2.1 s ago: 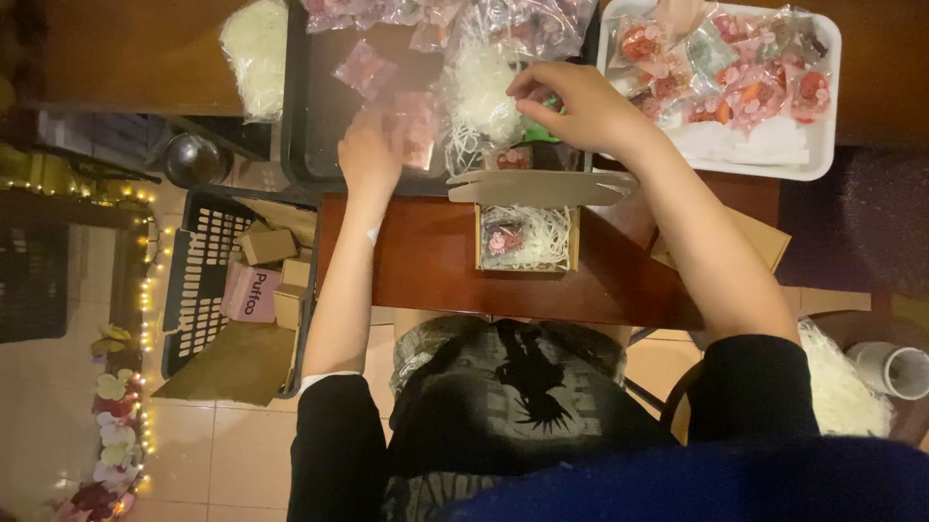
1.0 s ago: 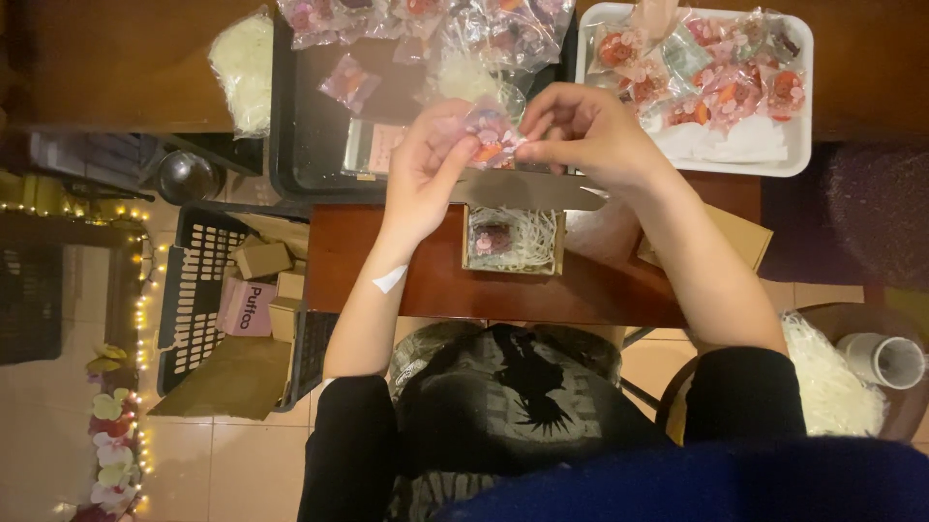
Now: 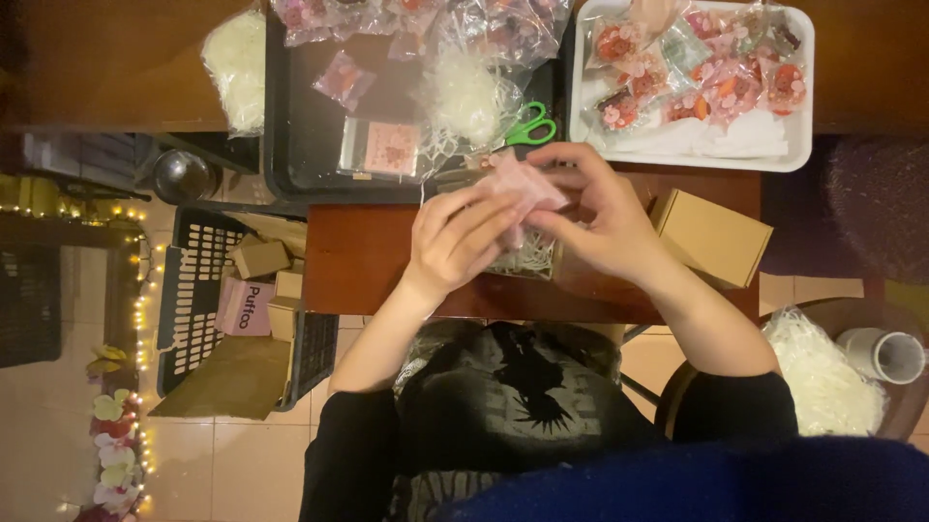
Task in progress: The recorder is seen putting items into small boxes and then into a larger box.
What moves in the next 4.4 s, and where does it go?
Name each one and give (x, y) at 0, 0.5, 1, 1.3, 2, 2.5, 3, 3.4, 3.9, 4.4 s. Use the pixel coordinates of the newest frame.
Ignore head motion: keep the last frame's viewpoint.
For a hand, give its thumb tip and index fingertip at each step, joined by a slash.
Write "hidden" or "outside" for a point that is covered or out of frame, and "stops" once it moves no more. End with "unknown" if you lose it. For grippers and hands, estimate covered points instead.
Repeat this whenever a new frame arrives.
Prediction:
small cardboard mailer box: (520, 246) (520, 246) (520, 246) (535, 229) (523, 229) (530, 230) (534, 232) (529, 238) (523, 245) (511, 232)
pink packet with orange charm: (520, 188) (528, 233) (534, 235) (542, 250) (535, 232) (551, 235) stops
left hand: (504, 218)/(515, 207) (522, 253)/(510, 207) (501, 243)/(504, 225) (522, 274)/(521, 254) (501, 258)/(514, 235) (501, 263)/(507, 244) (480, 236)/(470, 203) (484, 261)/(473, 234) (486, 273)/(486, 232) (487, 248)/(469, 203)
right hand: (535, 222)/(538, 157) (542, 254)/(530, 203) (566, 245)/(540, 224) (568, 276)/(535, 236) (562, 262)/(550, 249) (613, 239)/(604, 240) (596, 220)/(617, 216) (580, 270)/(585, 235) (578, 271)/(569, 227) (575, 193)/(561, 177)

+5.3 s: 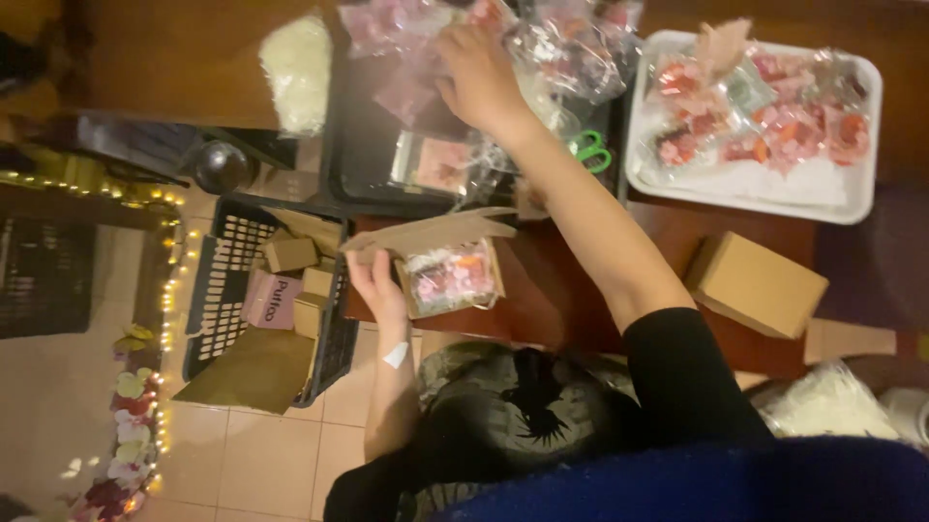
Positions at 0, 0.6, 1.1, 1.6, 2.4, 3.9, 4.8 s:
small cardboard mailer box: (447, 270) (452, 266) (463, 254) (503, 250) stops
purple packet with orange charm: (405, 94) (411, 115) (453, 93) (639, 211) (493, 273) (488, 271) (484, 271)
left hand: (377, 253)/(358, 239) (391, 253)/(380, 238) (399, 238)/(392, 224) (446, 258)/(421, 271) (471, 266)/(458, 241) (482, 284)/(480, 273) (482, 289)/(477, 273)
right hand: (438, 81)/(431, 51) (422, 128)/(427, 102) (436, 133)/(454, 64) (627, 228)/(661, 173) (508, 263)/(512, 248) (509, 256)/(510, 246) (585, 286)/(558, 289)

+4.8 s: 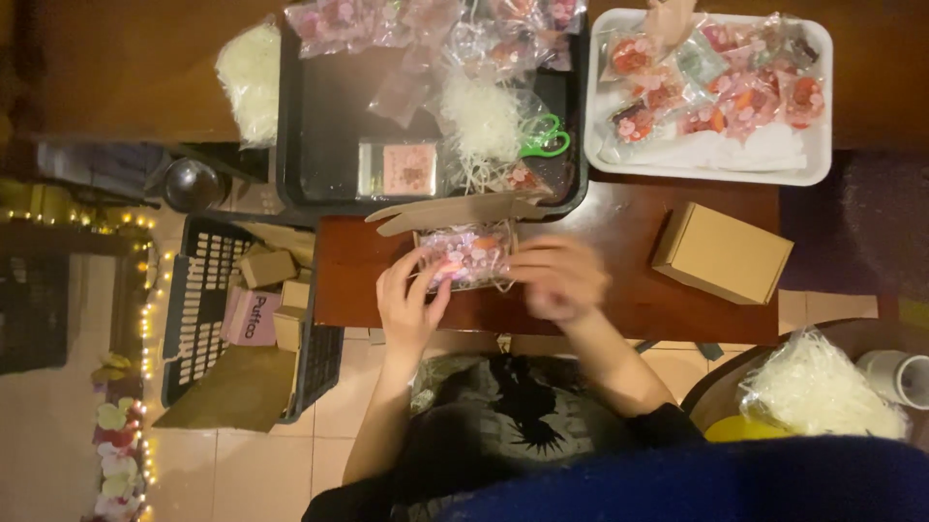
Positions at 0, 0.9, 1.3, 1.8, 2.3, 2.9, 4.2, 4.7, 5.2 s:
small cardboard mailer box: (464, 245) (469, 253) (472, 259) (476, 246) (483, 239) (483, 239) (490, 237) (485, 251) (496, 254)
purple packet with orange charm: (447, 261) (446, 267) (449, 272) hidden hidden hidden (467, 255) stops
pink packet with dark red charm: (565, 12) outside (578, 205) (578, 274) (497, 270) (502, 260) (510, 252) stops
left hand: (448, 279)/(440, 263) (453, 289)/(438, 265) (452, 286)/(435, 267) (472, 254)/(476, 220) (500, 278)/(490, 253) (485, 278)/(480, 255) (474, 272)/(447, 242) (475, 286)/(433, 226) (485, 285)/(450, 221)
right hand: (540, 265)/(516, 271) outside (577, 216)/(579, 179) (590, 279)/(607, 268) (513, 276)/(514, 250) (512, 254)/(524, 228) (530, 262)/(555, 220) (521, 285)/(544, 243) (529, 286)/(545, 240)

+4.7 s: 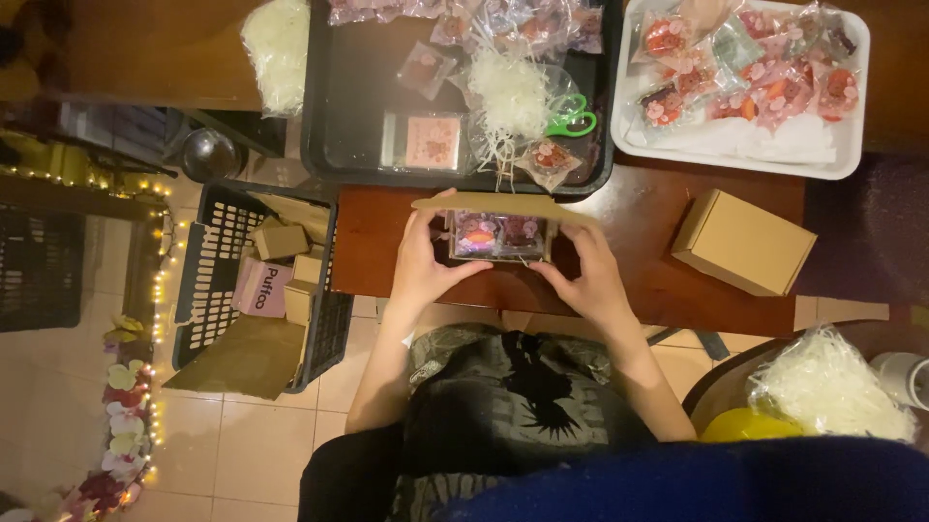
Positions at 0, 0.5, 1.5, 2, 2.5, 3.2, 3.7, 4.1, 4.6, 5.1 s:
small cardboard mailer box: (501, 231) (512, 233) (514, 242) (515, 241) (510, 242) (517, 242) (517, 245) (521, 247) (529, 254) (530, 255)
left hand: (488, 265)/(450, 202) (499, 265)/(467, 197) (503, 279)/(465, 217) (511, 272)/(465, 223) (502, 267)/(439, 216) (501, 269)/(450, 212) (501, 272)/(464, 228) (504, 272)/(469, 222) (508, 277)/(473, 224) (510, 280)/(478, 228)
right hand: (535, 267)/(561, 225) (543, 267)/(562, 221) (558, 271)/(587, 202) (549, 269)/(577, 216) (544, 274)/(567, 228) (552, 269)/(575, 228) (555, 273)/(574, 233) (560, 271)/(583, 235) (587, 258)/(611, 229) (564, 275)/(590, 231)

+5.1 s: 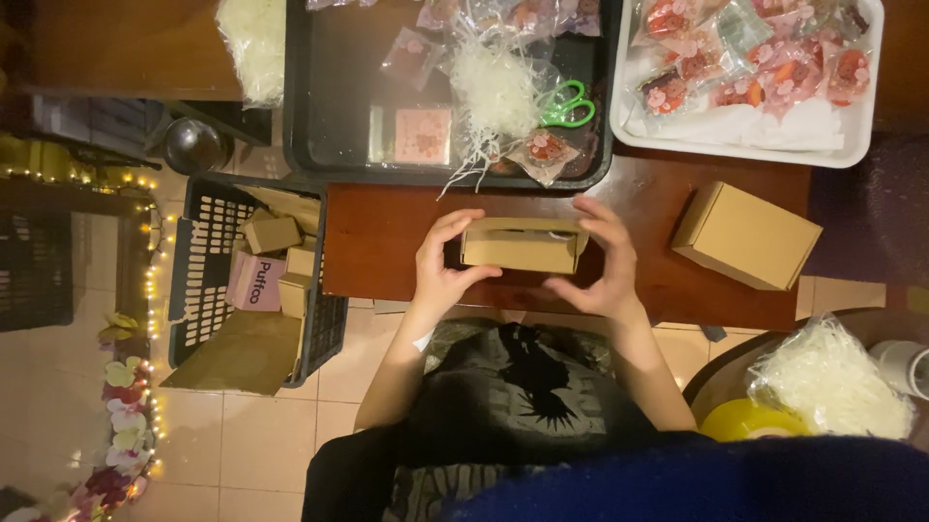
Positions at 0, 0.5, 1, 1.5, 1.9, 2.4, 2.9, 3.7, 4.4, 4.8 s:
small cardboard mailer box: (523, 245) (521, 240) (530, 242) (742, 229) (771, 217) (779, 224) (799, 223) (786, 219) (758, 215) (758, 215)
left hand: (503, 271)/(468, 219) (499, 264)/(480, 231) (500, 261)/(485, 241) (618, 285)/(627, 245) (611, 276)/(614, 238) (608, 275)/(611, 240) (613, 272)/(614, 235) (603, 273)/(604, 236) (541, 274)/(538, 250) (390, 281)/(380, 272)
right hand: (558, 264)/(583, 219) (539, 268)/(569, 240) (570, 268)/(573, 214) (734, 282)/(800, 239) (762, 278)/(830, 235) (803, 266)/(873, 240) (745, 259)/(836, 247) (749, 260)/(830, 253) (646, 240)/(696, 230) (432, 277)/(424, 264)

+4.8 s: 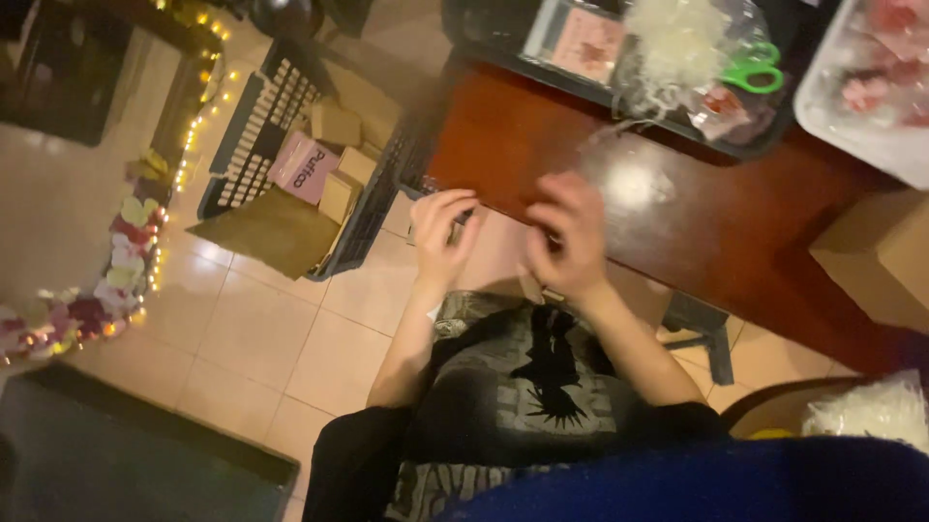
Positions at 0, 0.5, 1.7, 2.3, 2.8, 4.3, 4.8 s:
large flattened taped cardboard box: (366, 106) (366, 106) (345, 137) (343, 117) (344, 134) (601, 192) (636, 208)
left hand: (483, 218)/(478, 205) (300, 206)/(293, 200) (335, 134)/(338, 119) (305, 111)/(297, 87) (278, 87)/(274, 83) (502, 140)/(496, 106) (525, 159)/(522, 127)
right hand: (536, 226)/(537, 209) (334, 194)/(318, 173) (348, 138)/(351, 129) (347, 121)/(341, 115) (347, 125)/(347, 112) (766, 260)/(804, 227) (776, 323)/(832, 271)

